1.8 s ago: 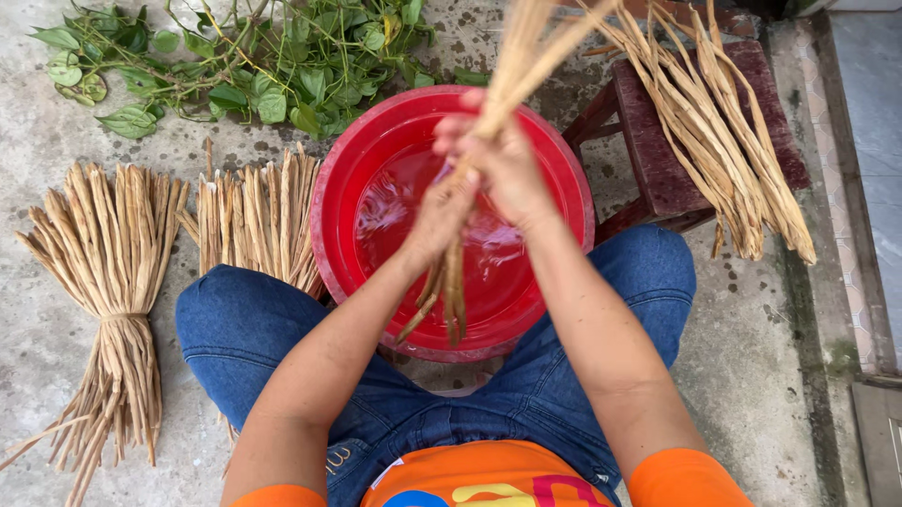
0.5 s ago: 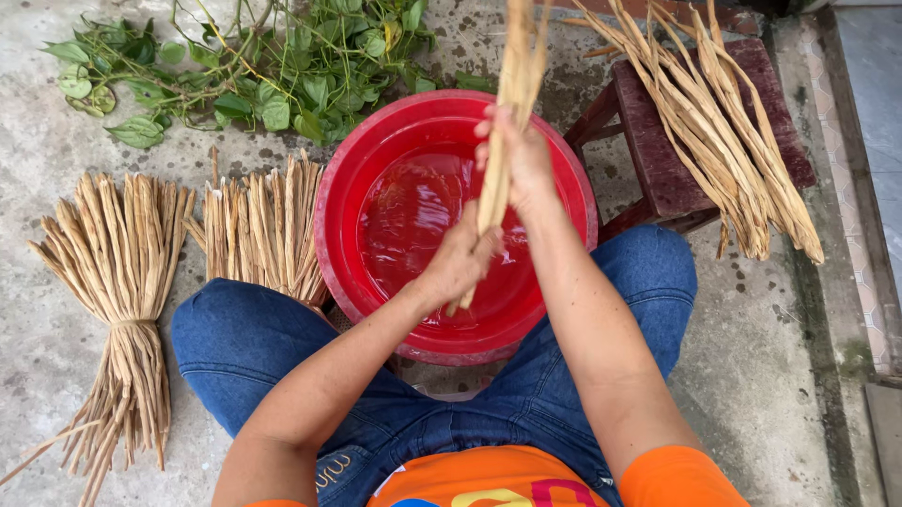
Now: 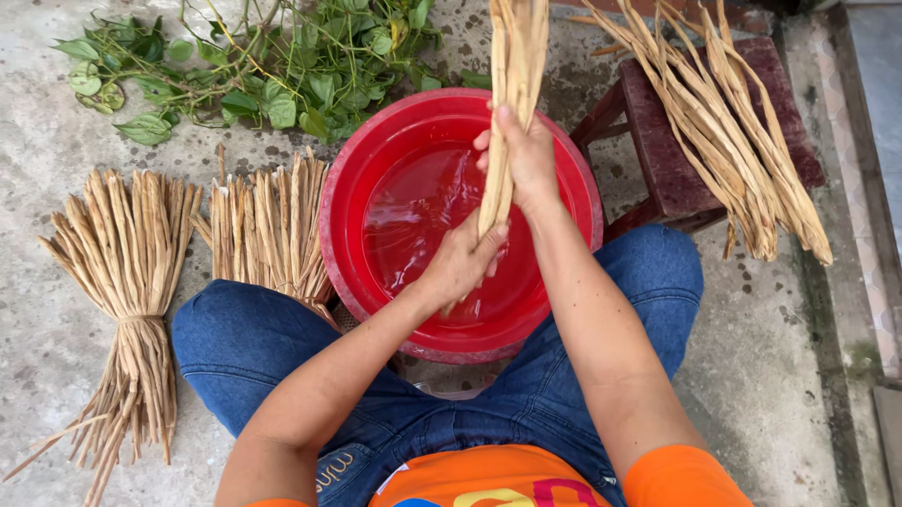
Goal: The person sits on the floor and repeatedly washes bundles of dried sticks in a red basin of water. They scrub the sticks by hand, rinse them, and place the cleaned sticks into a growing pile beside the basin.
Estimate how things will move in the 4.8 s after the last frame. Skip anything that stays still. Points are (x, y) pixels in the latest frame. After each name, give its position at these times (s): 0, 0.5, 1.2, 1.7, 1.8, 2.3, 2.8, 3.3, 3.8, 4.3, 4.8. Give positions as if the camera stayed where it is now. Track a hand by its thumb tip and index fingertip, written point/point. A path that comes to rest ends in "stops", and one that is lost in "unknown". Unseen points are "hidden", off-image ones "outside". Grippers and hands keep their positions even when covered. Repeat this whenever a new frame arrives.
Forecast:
bundle of dried tan sticks: (505, 134) (478, 130) (481, 143) (421, 141) (442, 157) (523, 179) (436, 153) (529, 177) (466, 219) (478, 210) (481, 185)
left hand: (501, 234)/(502, 235) (473, 196)/(486, 212) (483, 214)/(492, 220) (445, 183)/(456, 196) (446, 190)/(457, 212) (520, 283)/(510, 290) (467, 232)/(474, 253) (413, 249)/(395, 245) (455, 261)/(446, 264) (459, 234)/(464, 251) (479, 212)/(475, 231)
right hand: (503, 106)/(491, 105) (459, 134)/(451, 118) (482, 127)/(457, 136) (476, 130)/(451, 157) (430, 178)/(426, 174) (518, 104)/(495, 117) (427, 199)/(426, 188) (522, 237)/(536, 245) (478, 264)/(477, 256) (451, 234)/(445, 242) (461, 176)/(448, 178)

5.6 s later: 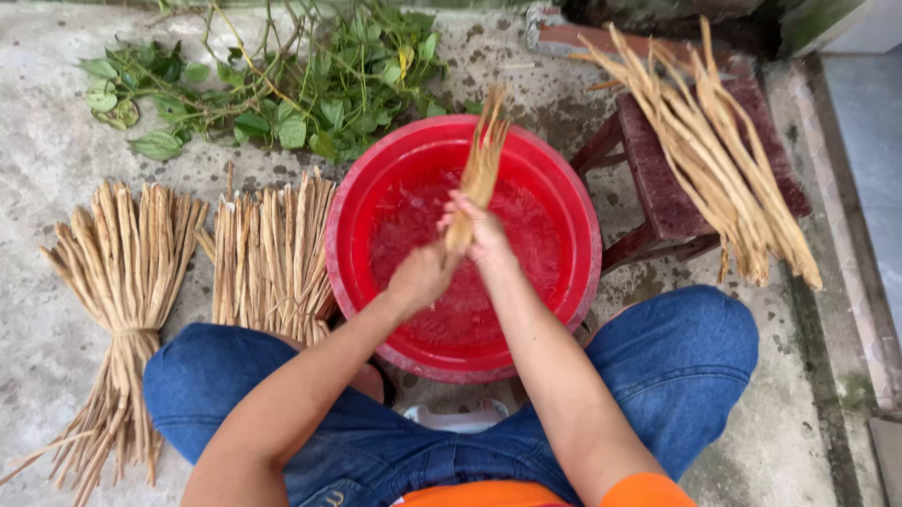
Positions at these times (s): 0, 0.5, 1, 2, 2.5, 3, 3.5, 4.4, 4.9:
bundle of dried tan sticks: (475, 190) (491, 205) (517, 230) (447, 218) (485, 248) (481, 229) (526, 201) (441, 195) (448, 206)
left hand: (464, 240)/(454, 250) (442, 253)/(442, 242) (479, 295)/(470, 288) (463, 308)/(465, 298) (484, 334)/(479, 334) (464, 298)/(461, 292) (474, 312)/(464, 244) (432, 186)/(467, 200) (443, 186)/(468, 221)
right hand: (451, 185)/(445, 182) (582, 170)/(522, 162) (541, 165)/(530, 162) (435, 282)/(442, 268) (471, 252)/(464, 254) (464, 214)/(454, 216) (537, 144)/(525, 155) (446, 190)/(445, 163) (459, 169)/(450, 152)

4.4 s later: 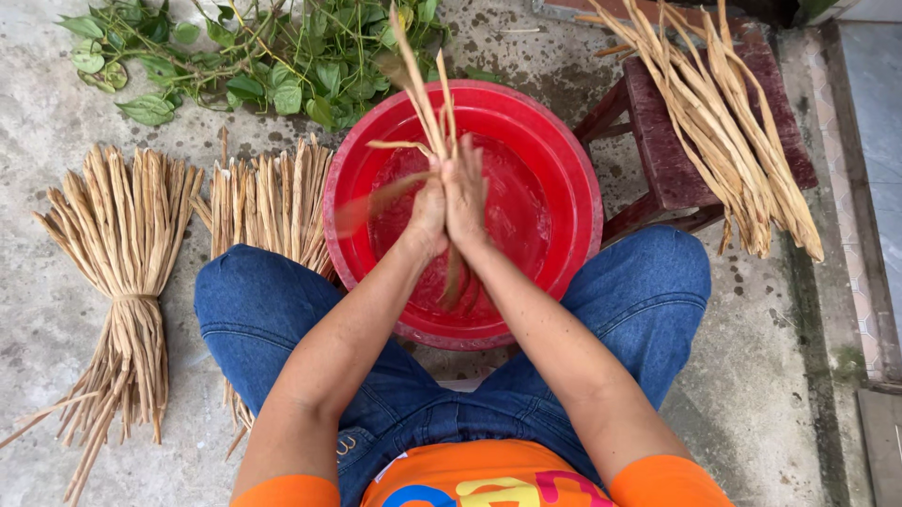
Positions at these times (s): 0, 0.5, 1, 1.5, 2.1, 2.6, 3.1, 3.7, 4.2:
bundle of dried tan sticks: (443, 162) (450, 173) (514, 186) (510, 200) (419, 142) (534, 157) (516, 169) (447, 164) (420, 149)
left hand: (433, 152)/(469, 168) (445, 153)/(469, 190) (503, 215)/(502, 228) (517, 226)/(510, 224) (425, 110)/(439, 95) (507, 255)/(515, 240) (508, 252)/(487, 268) (469, 179)/(477, 170) (436, 147)/(443, 132)
right hand: (448, 156)/(447, 128) (462, 134)/(452, 117) (552, 104)/(513, 135) (547, 115)/(520, 122) (412, 222)/(413, 186) (547, 109)/(544, 90) (518, 133)/(501, 145) (505, 136)/(486, 126) (472, 187)/(465, 182)

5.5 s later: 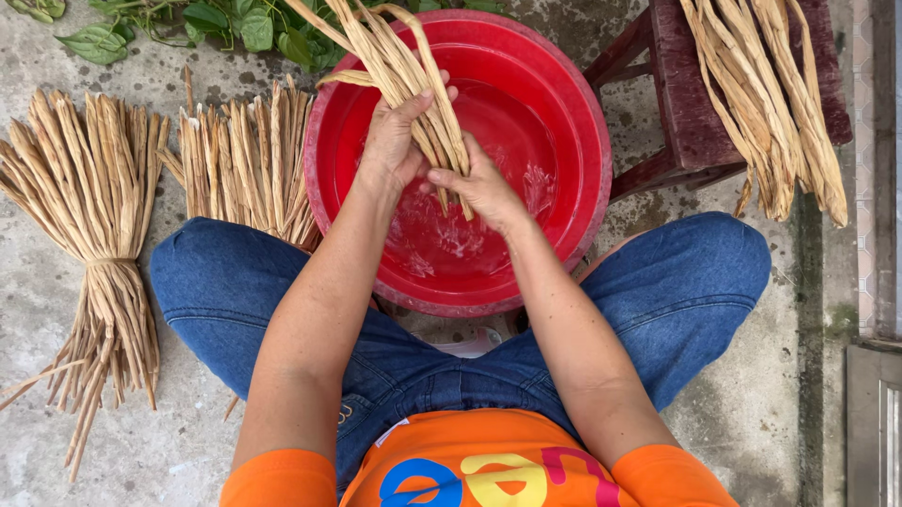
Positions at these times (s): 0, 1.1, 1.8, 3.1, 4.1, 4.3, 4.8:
bundle of dried tan sticks: (413, 96) (445, 126) (473, 162) (460, 147) (428, 202) (435, 175) (429, 188)
left hand: (430, 82)/(434, 61) (449, 181)/(451, 168) (437, 193)/(425, 191) (375, 153)/(375, 155) (458, 100)/(451, 107) (433, 36)/(437, 42) (455, 59)/(460, 21)
right hand: (426, 162)/(432, 129) (447, 158)/(440, 166) (466, 211)/(470, 215) (507, 185)/(506, 194) (468, 261)/(476, 260) (478, 243)/(484, 245) (470, 243)/(470, 250)

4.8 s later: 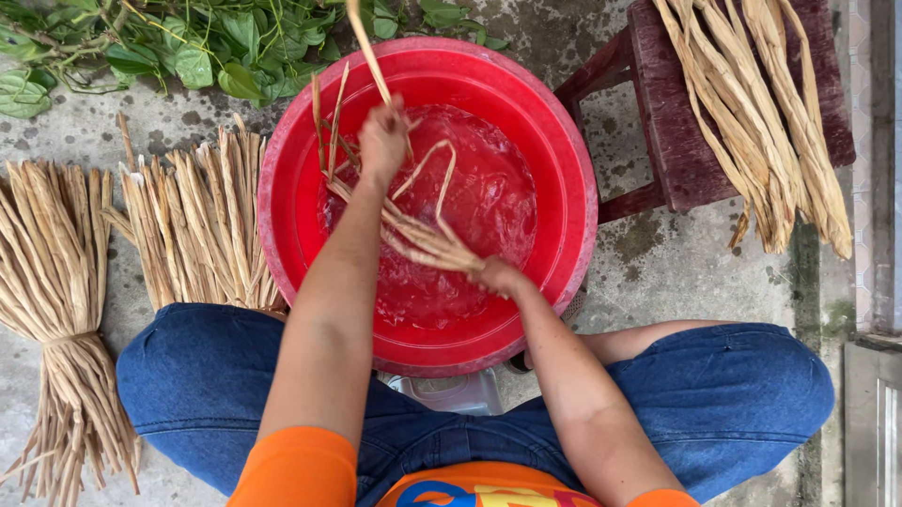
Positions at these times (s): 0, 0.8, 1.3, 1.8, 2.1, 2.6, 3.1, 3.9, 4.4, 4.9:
bundle of dried tan sticks: (402, 225) (399, 190) (433, 199) (418, 198) (442, 187) (477, 205) (763, 91) (765, 100) (754, 65) hidden
left hand: (414, 88)/(416, 43) (422, 229)/(430, 248) (447, 237)/(437, 256) (358, 94)/(412, 84) (344, 83)/(379, 89) (422, 128)/(454, 134) outside (157, 14)/outside (171, 287)/(145, 276) (189, 319)/(176, 317)
right hand: (452, 273)/(452, 280) (442, 244)/(437, 243) (413, 277)/(410, 277) (476, 277)/(489, 267) (532, 265)/(544, 253) (550, 269)/(559, 256) (785, 175)/(778, 178) (777, 187)/(803, 184) (783, 136)/(802, 116) (693, 132)/(698, 106)

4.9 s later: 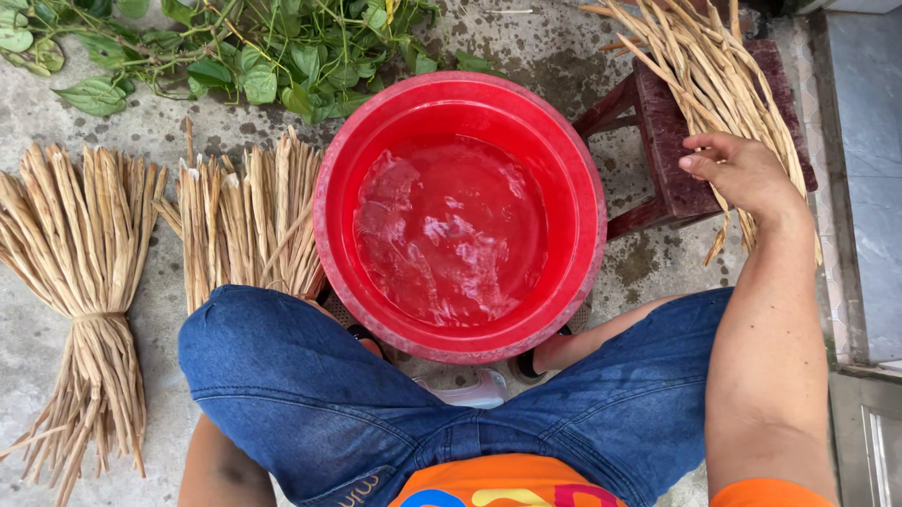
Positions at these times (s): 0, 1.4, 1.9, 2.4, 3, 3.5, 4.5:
bundle of thin dried tan sticks: hidden (246, 175) (463, 160) (403, 194) (460, 216) (467, 177) (471, 117)
left hand: (221, 310)/(206, 309) (270, 191)/(252, 176) (461, 157)/(471, 113) (422, 248)/(421, 221) (410, 259)/(406, 238) (464, 197)/(447, 207) (458, 212)/(463, 224)
right hand: (686, 165)/(688, 147) (462, 212)/(477, 103) (440, 194)/(440, 177) (417, 266)/(417, 263) (424, 294)/(431, 300) (433, 181)/(423, 208) (461, 123)/(451, 122)

